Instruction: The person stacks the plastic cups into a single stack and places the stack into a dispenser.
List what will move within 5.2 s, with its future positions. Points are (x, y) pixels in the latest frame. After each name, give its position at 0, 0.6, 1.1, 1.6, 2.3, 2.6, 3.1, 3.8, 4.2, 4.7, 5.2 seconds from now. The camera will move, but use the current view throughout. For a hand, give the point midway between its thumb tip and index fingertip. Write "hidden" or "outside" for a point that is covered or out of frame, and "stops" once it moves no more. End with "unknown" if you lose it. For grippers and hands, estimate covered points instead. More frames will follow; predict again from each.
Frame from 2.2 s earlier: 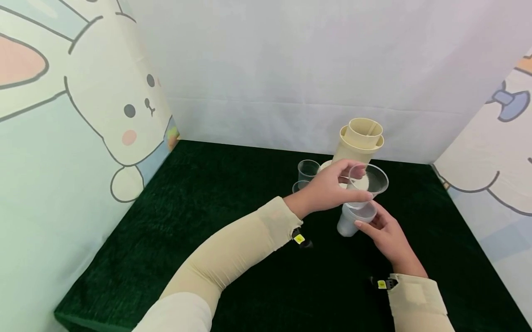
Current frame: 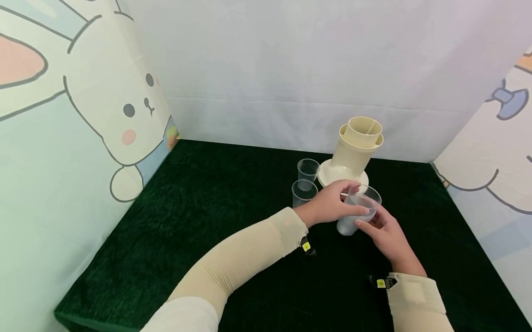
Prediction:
left hand: (368, 197) (366, 201) (365, 203) (364, 202) (347, 182) (329, 175) (309, 173) (304, 183) (307, 190) stops

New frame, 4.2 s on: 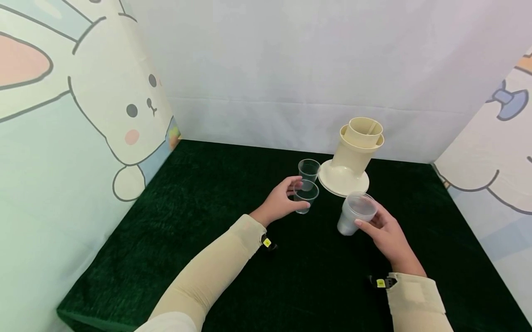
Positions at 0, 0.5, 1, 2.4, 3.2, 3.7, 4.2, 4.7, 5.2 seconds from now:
clear plastic cup: (304, 196) (306, 196) (307, 195) (336, 186) (342, 180) (350, 174) (360, 179) (365, 184) (364, 191)
left hand: (308, 190) (308, 189) (309, 188) (336, 175) (351, 169) (358, 163) (371, 167) (376, 174) (375, 181)

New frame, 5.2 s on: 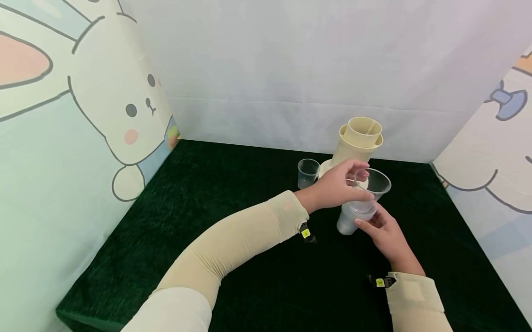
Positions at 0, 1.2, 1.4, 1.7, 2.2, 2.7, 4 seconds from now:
clear plastic cup: (368, 190) (360, 207) (358, 208) (357, 209) (358, 209) hidden hidden
left hand: (376, 180) (366, 201) (364, 201) (364, 201) (363, 200) (346, 182) (304, 145)

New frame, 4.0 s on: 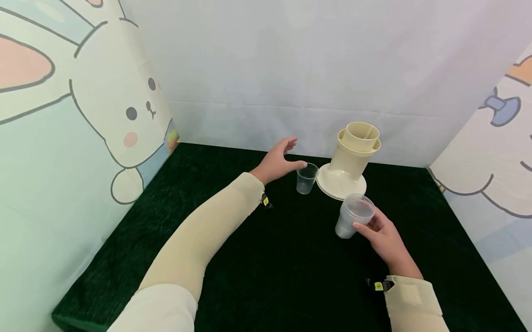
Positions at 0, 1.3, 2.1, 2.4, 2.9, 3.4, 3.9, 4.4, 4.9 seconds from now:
clear plastic cup: (306, 179) (306, 179) (306, 178) (306, 178) (308, 179) (321, 182) (337, 179) (347, 179) (358, 184)
left hand: (303, 149) (306, 165) (310, 169) (311, 169) (314, 170) (328, 174) (343, 169) (352, 170) (363, 175)

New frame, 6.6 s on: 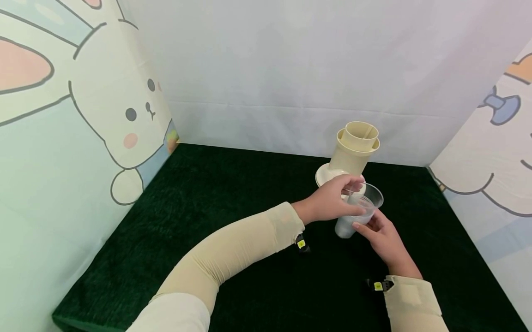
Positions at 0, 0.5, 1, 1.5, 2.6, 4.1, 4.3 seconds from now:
stack of clear plastic cups: (353, 219) (353, 218) (354, 216) (354, 215) (357, 208) (384, 118) (384, 109)
clear plastic cup: (363, 202) (358, 209) (356, 211) hidden hidden hidden hidden
left hand: (369, 194) (363, 202) (361, 202) (358, 202) (356, 202) (381, 108) (383, 97)
right hand: (359, 213) (359, 213) (359, 212) (359, 212) (366, 203) (393, 109) (396, 99)

